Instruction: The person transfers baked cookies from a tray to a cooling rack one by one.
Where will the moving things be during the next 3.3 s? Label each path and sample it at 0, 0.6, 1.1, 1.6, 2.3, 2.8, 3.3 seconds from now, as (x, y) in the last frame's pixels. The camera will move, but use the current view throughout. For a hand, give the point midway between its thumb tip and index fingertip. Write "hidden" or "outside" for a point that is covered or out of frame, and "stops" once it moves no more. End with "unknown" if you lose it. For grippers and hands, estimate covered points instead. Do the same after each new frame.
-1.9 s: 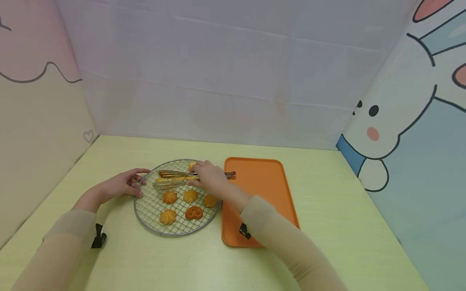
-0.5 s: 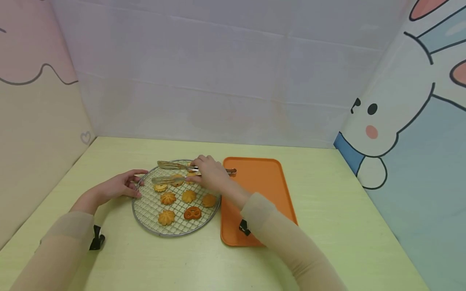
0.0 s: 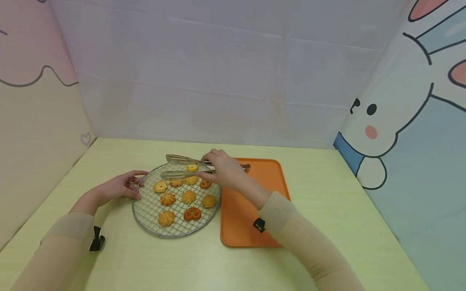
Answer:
metal tongs: (199, 167) (220, 164) (248, 164) (286, 170) (314, 175) stops
right hand: (198, 168) (218, 165) (245, 165) (284, 171) (312, 175) stops

